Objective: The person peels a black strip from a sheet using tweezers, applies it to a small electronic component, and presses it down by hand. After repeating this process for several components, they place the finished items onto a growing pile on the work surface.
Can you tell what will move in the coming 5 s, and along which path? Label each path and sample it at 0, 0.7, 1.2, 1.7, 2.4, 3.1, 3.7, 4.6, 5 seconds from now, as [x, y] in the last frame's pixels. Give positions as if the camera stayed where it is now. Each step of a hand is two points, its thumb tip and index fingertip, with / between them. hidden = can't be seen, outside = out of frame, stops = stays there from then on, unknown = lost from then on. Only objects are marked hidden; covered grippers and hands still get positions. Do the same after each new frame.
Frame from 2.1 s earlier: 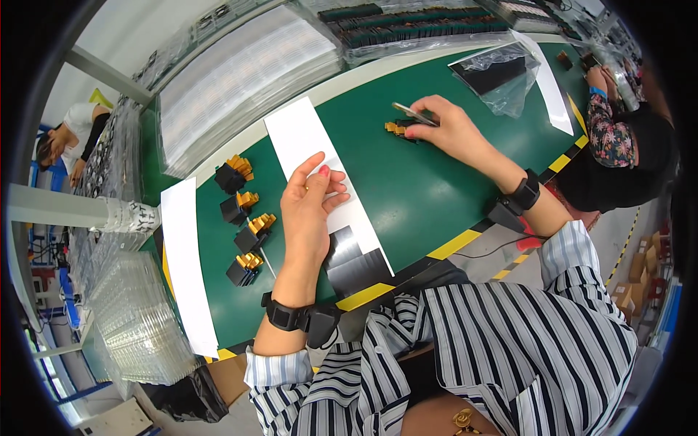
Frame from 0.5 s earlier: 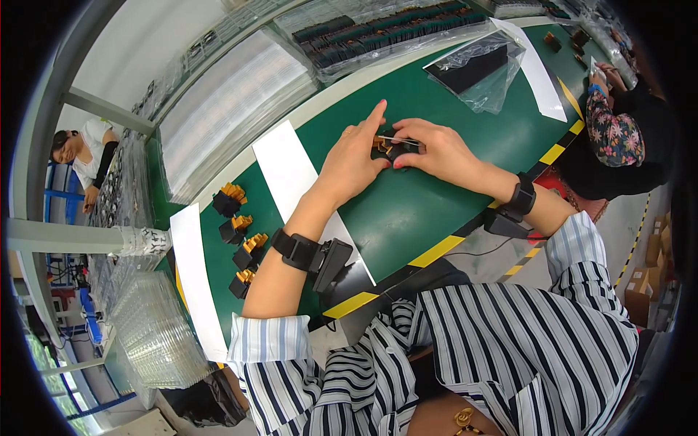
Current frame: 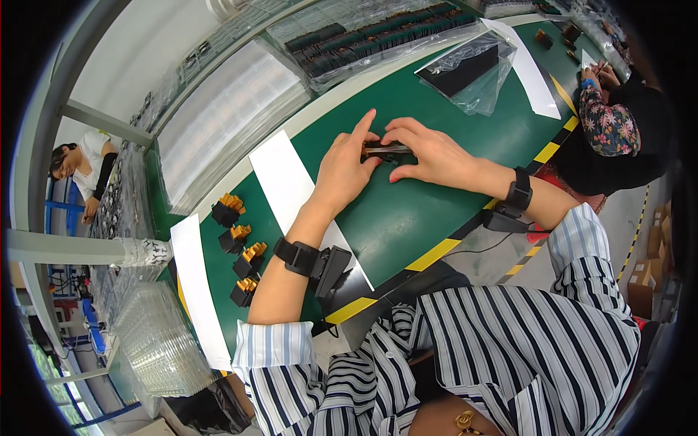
metal tweezers with yellow end: [389, 149] [433, 125] [406, 138] [398, 148] [399, 115] [394, 118] [394, 129] [379, 172] [344, 196]
black component with gold tab: hidden [412, 124] [389, 141] [382, 152] [367, 135] [375, 142] [376, 154] [378, 199] [386, 229]
left hand: [377, 163]/[373, 114] [378, 163]/[365, 108] [374, 161]/[354, 102] [383, 166]/[369, 107] [357, 135]/[355, 122] [352, 135]/[358, 135] [359, 147]/[369, 143] [305, 194]/[305, 191] [329, 219]/[337, 204]
right hand: [398, 163]/[395, 147] [435, 133]/[432, 119] [409, 148]/[409, 139] [407, 155]/[406, 144] [395, 122]/[396, 128] [388, 128]/[393, 143] [388, 138]/[395, 152] [384, 180]/[387, 181] [362, 188]/[345, 185]

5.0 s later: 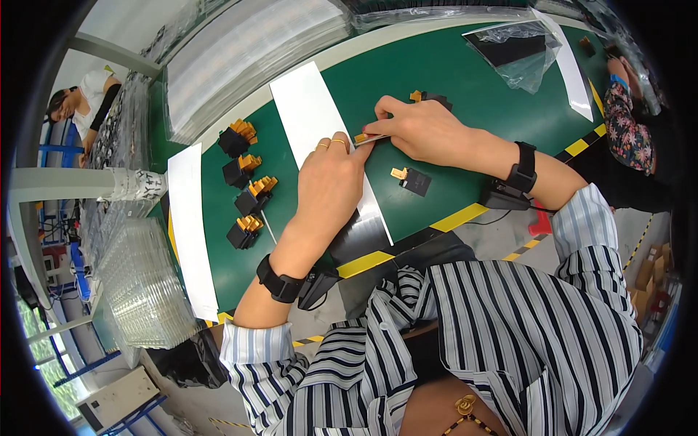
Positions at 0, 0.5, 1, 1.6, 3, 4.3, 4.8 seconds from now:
metal tweezers with yellow end: [373, 138] [382, 120] [420, 165] [418, 176] [442, 99] stops
black component with gold tab: [369, 136] [370, 135] [410, 171] [409, 178] hidden hidden hidden
left hand: [354, 161]/[364, 145] [356, 165]/[367, 142] [353, 208]/[351, 174] [387, 225]/[385, 195] [425, 122]/[431, 61] [414, 112]/[423, 57] [421, 111]/[423, 57]
right hand: [394, 134]/[376, 128] [392, 124]/[382, 108] [426, 175]/[436, 163] [423, 191]/[427, 167] [443, 109]/[446, 91] [444, 110]/[442, 89] [440, 105]/[433, 84]

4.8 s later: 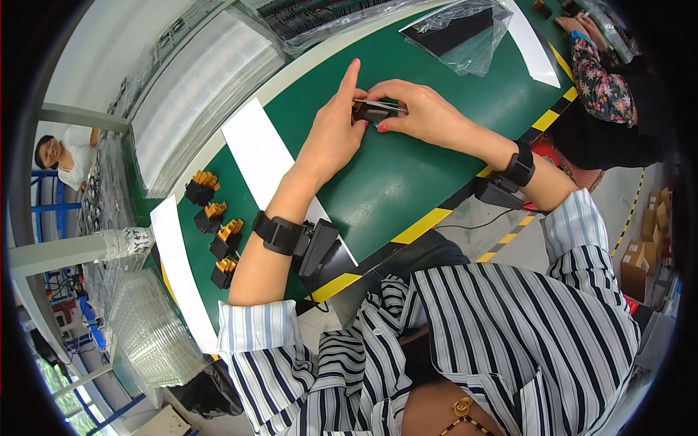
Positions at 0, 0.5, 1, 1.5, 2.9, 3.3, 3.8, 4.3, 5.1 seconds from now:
metal tweezers with yellow end: [382, 106] [381, 109] [368, 115] [368, 105] [374, 81] [418, 92] [347, 169] [343, 170] [345, 165]
stack of black components with gold tabs: [372, 113] [369, 114] [353, 118] [353, 113] [365, 94] [348, 99] stops
left hand: [368, 122]/[357, 67] [360, 124]/[361, 66] [354, 128]/[349, 72] [352, 125]/[338, 73] [355, 106]/[333, 58] [289, 240]/[283, 223] [330, 263]/[318, 240] [333, 263]/[322, 240] [221, 278]/[208, 272]
right hand: [387, 111]/[375, 92] [387, 119]/[373, 103] [378, 128]/[369, 109] [377, 120]/[372, 105] [380, 102]/[368, 79] [414, 55]/[383, 77] [335, 158]/[334, 171] [335, 158]/[334, 168] [341, 149]/[332, 156]

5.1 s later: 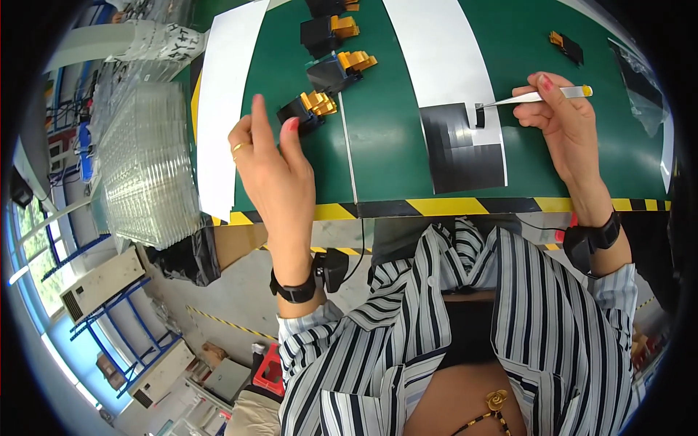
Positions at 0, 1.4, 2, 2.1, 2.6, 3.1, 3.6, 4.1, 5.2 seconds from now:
metal tweezers with yellow end: [538, 96] [561, 40] [556, 39] [559, 45] [559, 44] [559, 36] [558, 34] [562, 35] [573, 47]
black adhesive strip: [480, 116] [496, 54] [491, 51] [502, 77] [501, 76] [496, 51] [496, 50] [501, 52] [483, 19]
black component with gold tab: hidden [463, 28] [467, 34] [461, 31] [469, 35] [477, 40] [477, 44] [482, 46] [478, 29]
left hand: [290, 121]/[274, 105] [455, 27]/[455, 16] stops
right hand: [550, 82]/[527, 76] [570, 42]/[575, 33] [565, 34]/[569, 28] [568, 35]/[569, 28] [568, 37]/[572, 33] [565, 31]/[570, 29] [568, 30]/[570, 28] [574, 32]/[573, 25] [539, 35]/[535, 32]

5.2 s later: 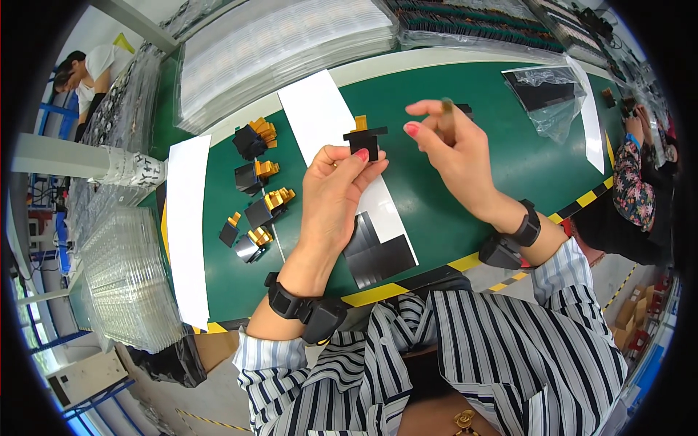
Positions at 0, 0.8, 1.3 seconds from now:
metal tweezers with yellow end: [447, 120] [433, 153] [422, 154]
black adhesive strip: [365, 133] [385, 146] [388, 154]
black component with gold tab: [363, 144] [385, 151] [387, 156]
left hand: [364, 153]/[357, 153] [374, 162]/[366, 156] [381, 166]/[382, 157]
right hand: [414, 127]/[411, 123] [402, 152]/[402, 146] [405, 155]/[400, 148]

